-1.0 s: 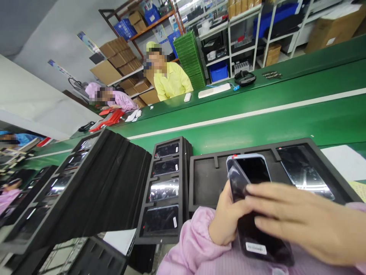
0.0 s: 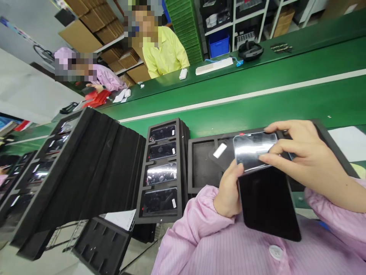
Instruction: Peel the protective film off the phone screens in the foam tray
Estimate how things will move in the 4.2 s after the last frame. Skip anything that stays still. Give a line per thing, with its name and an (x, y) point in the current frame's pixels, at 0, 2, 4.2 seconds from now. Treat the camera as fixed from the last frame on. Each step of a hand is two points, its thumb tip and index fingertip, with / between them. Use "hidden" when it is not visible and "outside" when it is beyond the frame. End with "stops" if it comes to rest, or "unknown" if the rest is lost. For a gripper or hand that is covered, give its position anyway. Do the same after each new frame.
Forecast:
blue smartphone: (266, 186) (270, 145) (270, 145)
blue smartphone: hidden (261, 183) (252, 164)
left hand: (247, 163)/(253, 160) (259, 186)/(272, 189) (239, 157)/(229, 140)

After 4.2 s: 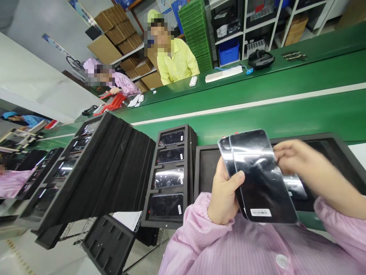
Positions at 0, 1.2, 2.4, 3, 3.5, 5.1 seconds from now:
blue smartphone: (262, 176) (239, 153) stops
blue smartphone: (229, 164) (250, 194) (255, 191) (258, 171) (257, 171) (217, 173)
left hand: (250, 171)/(239, 151) (247, 191)/(242, 166) (238, 188)/(227, 188) (251, 164)/(243, 145) (255, 165)/(249, 144) (214, 176)/(214, 170)

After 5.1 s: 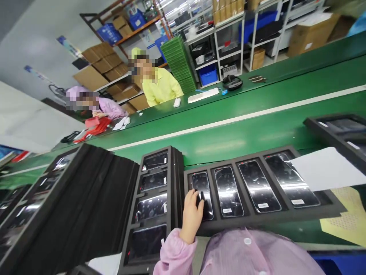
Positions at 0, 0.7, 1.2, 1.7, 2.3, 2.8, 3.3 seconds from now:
blue smartphone: (228, 191) (228, 191) (229, 190) (214, 190) (227, 187) stops
blue smartphone: (201, 195) (190, 195) (199, 191) stops
left hand: (198, 200)/(198, 192) (187, 198)/(183, 183) (224, 197)/(223, 183) (212, 190)/(215, 178) (231, 194)/(233, 185) (212, 207)/(205, 196) (209, 210)/(205, 199)

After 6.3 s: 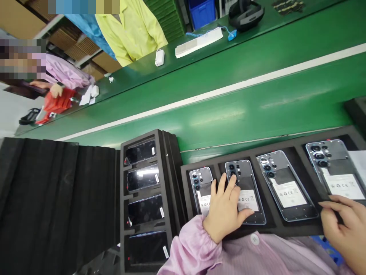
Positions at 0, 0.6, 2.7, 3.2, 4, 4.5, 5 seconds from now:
stack of blue smartphones: hidden hidden hidden hidden (272, 239) (270, 240) (254, 196)
left hand: (254, 212)/(240, 190) (266, 189)/(259, 184) unknown
right hand: (326, 203)/(320, 211) (328, 202)/(318, 201) unknown

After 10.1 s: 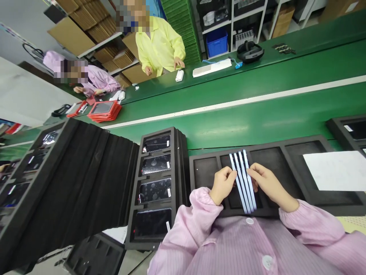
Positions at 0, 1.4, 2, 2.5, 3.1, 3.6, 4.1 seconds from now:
stack of blue smartphones: (243, 182) (245, 181) (252, 181) (264, 214) (275, 238) (270, 214) (252, 200)
left hand: (236, 170)/(231, 179) (238, 162)/(232, 173) (258, 203)/(243, 191) (261, 219)/(260, 192) (270, 249)/(267, 216) (251, 200)/(260, 188) (239, 191)/(242, 183)
right hand: (243, 169)/(252, 177) (235, 160)/(252, 172) (238, 168)/(247, 150) (270, 185)/(264, 157) outside (275, 195)/(282, 201) (266, 195)/(263, 196)

